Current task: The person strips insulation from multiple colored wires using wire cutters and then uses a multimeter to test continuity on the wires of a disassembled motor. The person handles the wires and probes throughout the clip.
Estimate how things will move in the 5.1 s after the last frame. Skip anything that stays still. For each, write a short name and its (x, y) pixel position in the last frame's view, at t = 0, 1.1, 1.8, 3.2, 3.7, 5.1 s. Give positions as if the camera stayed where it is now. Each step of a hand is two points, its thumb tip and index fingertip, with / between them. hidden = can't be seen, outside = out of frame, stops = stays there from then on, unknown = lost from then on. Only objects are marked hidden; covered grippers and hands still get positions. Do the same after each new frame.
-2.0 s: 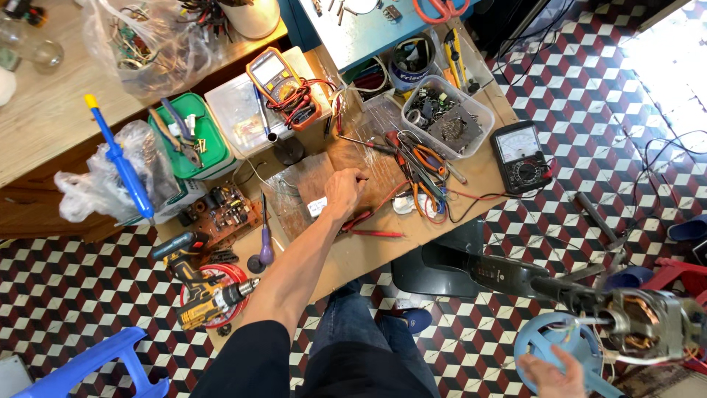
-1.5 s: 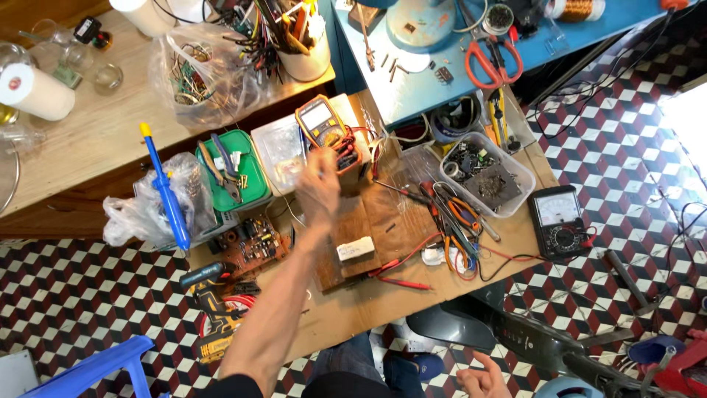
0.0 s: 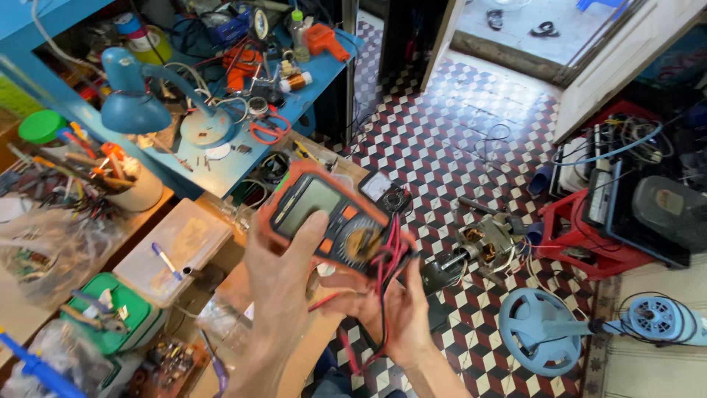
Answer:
orange digital multimeter: (335, 223) (406, 374) outside (438, 379) (424, 393) (405, 388)
red test probe with lead: (325, 301) outside hidden hidden hidden hidden
left hand: (321, 218)/(303, 198) (397, 336)/(385, 309) (437, 352)/(426, 328) (430, 338)/(416, 320) (420, 343)/(415, 323) (384, 336)/(384, 317)
right hand: (407, 258)/(350, 251) outside outside outside/(453, 394) outside outside/(419, 397)

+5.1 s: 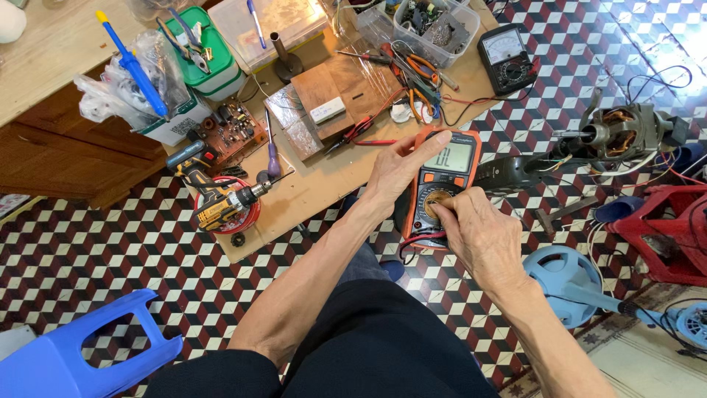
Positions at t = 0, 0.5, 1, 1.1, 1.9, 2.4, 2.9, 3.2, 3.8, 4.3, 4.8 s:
orange digital multimeter: (442, 190) (398, 201) (327, 181) stops
red test probe with lead: hidden hidden (543, 273) (517, 264) (509, 239) (598, 289) (497, 259) (559, 245) (587, 211) (585, 207) (584, 214)
black test probe with lead: hidden hidden (475, 268) (469, 257) (426, 236) (452, 240) (480, 244) (482, 190) (527, 191) (531, 182) (551, 175)
white-sleeved bundle of colored motor wires: (634, 167) (634, 167) (634, 167) (634, 167) (634, 167) (634, 167) (634, 167) (634, 167) (634, 167) (639, 157) (648, 159)
left hand: (443, 141)/(443, 139) (379, 167)/(384, 169) (316, 156)/(314, 160) (314, 153)/(310, 158) (526, 270)/(530, 266) (461, 269)/(452, 266) (507, 224)/(510, 237) (492, 175)/(499, 186) (553, 178)/(552, 181) (561, 179)/(559, 185) (583, 176)/(574, 177)
right hand: (436, 209)/(450, 205) (472, 240)/(486, 221) (537, 278)/(538, 269) (532, 274)/(533, 266) (564, 249)/(526, 246) (620, 251)/(617, 256) (489, 243)/(481, 249) (544, 225)/(536, 224) (599, 193)/(581, 186) (593, 190)/(576, 179) (590, 197)/(569, 187)

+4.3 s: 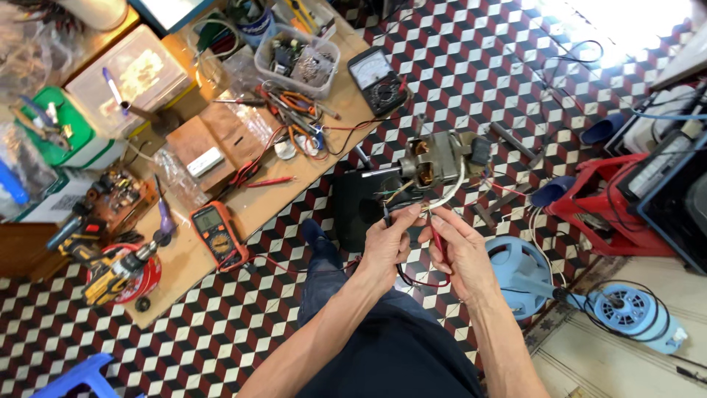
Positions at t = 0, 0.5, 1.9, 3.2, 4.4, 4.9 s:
red test probe with lead: (436, 240) (435, 247) (440, 250) (446, 251) (442, 247) (440, 247)
black test probe with lead: (387, 218) (393, 213) (392, 230) (401, 253) (406, 242) (409, 241)
left hand: (412, 211)/(417, 215) (419, 213)/(420, 210) (415, 212)/(419, 217) (408, 217)/(427, 228) (403, 219)/(415, 207) (406, 218)/(420, 210)
right hand: (438, 222)/(428, 208) (435, 231)/(423, 218) (438, 233)/(426, 222) (445, 235)/(432, 225) (439, 229)/(427, 219) (438, 230)/(426, 220)

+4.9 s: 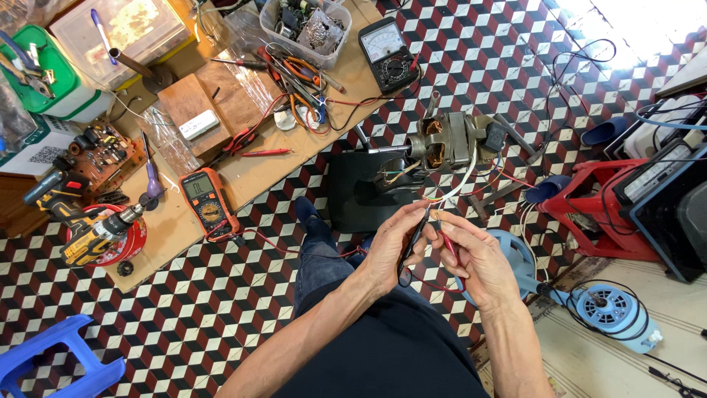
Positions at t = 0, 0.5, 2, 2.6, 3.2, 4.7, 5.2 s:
red test probe with lead: (449, 244) (456, 244) (461, 237) (446, 242) stops
black test probe with lead: (416, 234) (420, 240) (433, 234) (420, 235) (413, 235) (418, 214) (409, 235)
white-sleeved bundle of colored motor wires: (462, 184) (473, 179) (477, 176) (458, 181) (468, 182) (466, 181) (462, 180)
left hand: (417, 211)/(431, 203) (423, 212)/(435, 205) (437, 215)/(449, 212) (425, 210)/(437, 211) (418, 212)/(426, 208) (429, 206)/(433, 210) (432, 213)/(430, 226)
right hand: (449, 226)/(436, 214) (455, 226)/(439, 211) (467, 226)/(450, 214) (453, 231)/(438, 216) stops

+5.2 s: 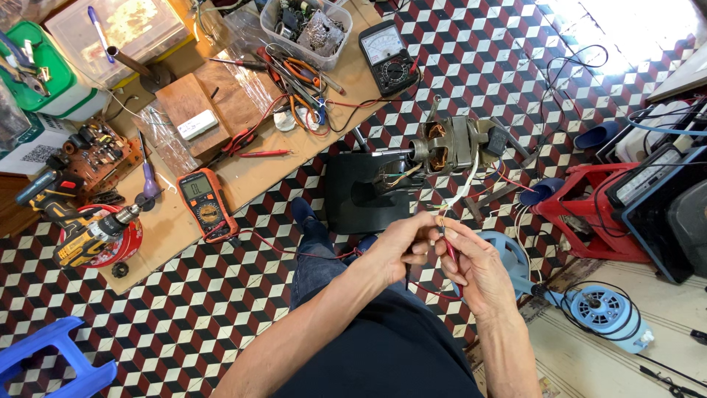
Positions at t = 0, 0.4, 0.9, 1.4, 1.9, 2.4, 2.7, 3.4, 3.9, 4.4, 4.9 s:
black test probe with lead: (410, 240) (401, 233) (413, 238) (412, 240) (411, 240) (415, 236) (419, 237) (430, 240) (414, 236) (410, 233) (411, 228)
white-sleeved bundle of colored motor wires: (464, 186) (467, 187) (465, 189) (465, 189) (464, 190) (465, 184) (476, 188) (479, 181) (467, 180) stops
left hand: (433, 218)/(431, 231) (402, 210)/(418, 218) (419, 214)/(426, 204) (420, 214)/(427, 208) (418, 215)/(427, 210) (420, 216)/(428, 211) (430, 214)/(436, 210) (435, 214)/(442, 209) (420, 215)/(428, 209) (416, 209)/(417, 202) (415, 205)/(425, 196)

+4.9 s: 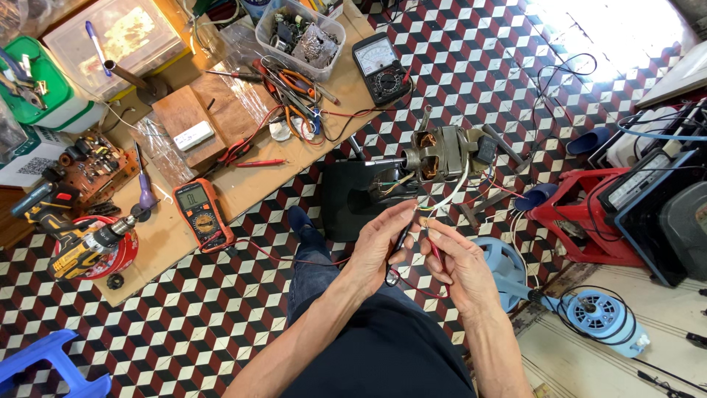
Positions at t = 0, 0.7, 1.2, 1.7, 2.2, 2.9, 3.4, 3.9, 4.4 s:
red test probe with lead: (434, 251) (437, 250) (454, 247) (458, 251) (441, 251) (452, 245) (464, 252) (449, 254) (443, 250)
black test probe with lead: (403, 235) (401, 231) (414, 220) (416, 219) (398, 219) (406, 213) (414, 210) (396, 213) (396, 210)
white-sleeved bundle of colored motor wires: (455, 190) (457, 189) (469, 191) (473, 192) (453, 193) (462, 181) (475, 189) (460, 194) (454, 191)
left hand: (406, 213)/(416, 204) (409, 208)/(419, 201) (423, 203)/(433, 196) (426, 202)/(436, 196) (410, 201)/(419, 195) (416, 197)/(425, 191) (423, 197)/(439, 192) (413, 198)/(429, 198) (406, 196)/(420, 194)
right hand: (436, 234)/(423, 221) (439, 233)/(426, 221) (456, 232)/(443, 220) (459, 235)/(447, 223) (442, 237)/(430, 225) (455, 230)/(443, 219) (466, 238)/(452, 226) (451, 241)/(439, 227) (445, 237)/(433, 224)

